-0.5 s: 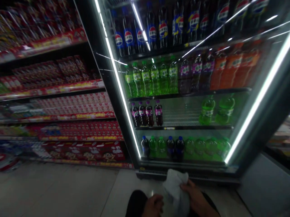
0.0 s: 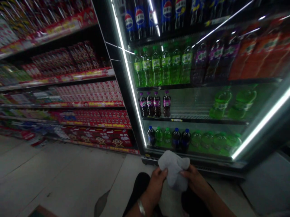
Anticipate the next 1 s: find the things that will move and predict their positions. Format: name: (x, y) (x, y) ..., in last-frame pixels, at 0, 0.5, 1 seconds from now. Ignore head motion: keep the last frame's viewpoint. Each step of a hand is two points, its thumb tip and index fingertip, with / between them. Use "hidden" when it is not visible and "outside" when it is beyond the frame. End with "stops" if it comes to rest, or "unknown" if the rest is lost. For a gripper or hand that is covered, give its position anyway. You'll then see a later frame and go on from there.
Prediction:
white cloth: (174, 169) (169, 177) (164, 187)
left hand: (168, 169)/(171, 166) (156, 156)/(157, 155) (165, 175)/(165, 168)
right hand: (181, 171)/(177, 163) (181, 164)/(179, 164) (174, 177)/(174, 163)

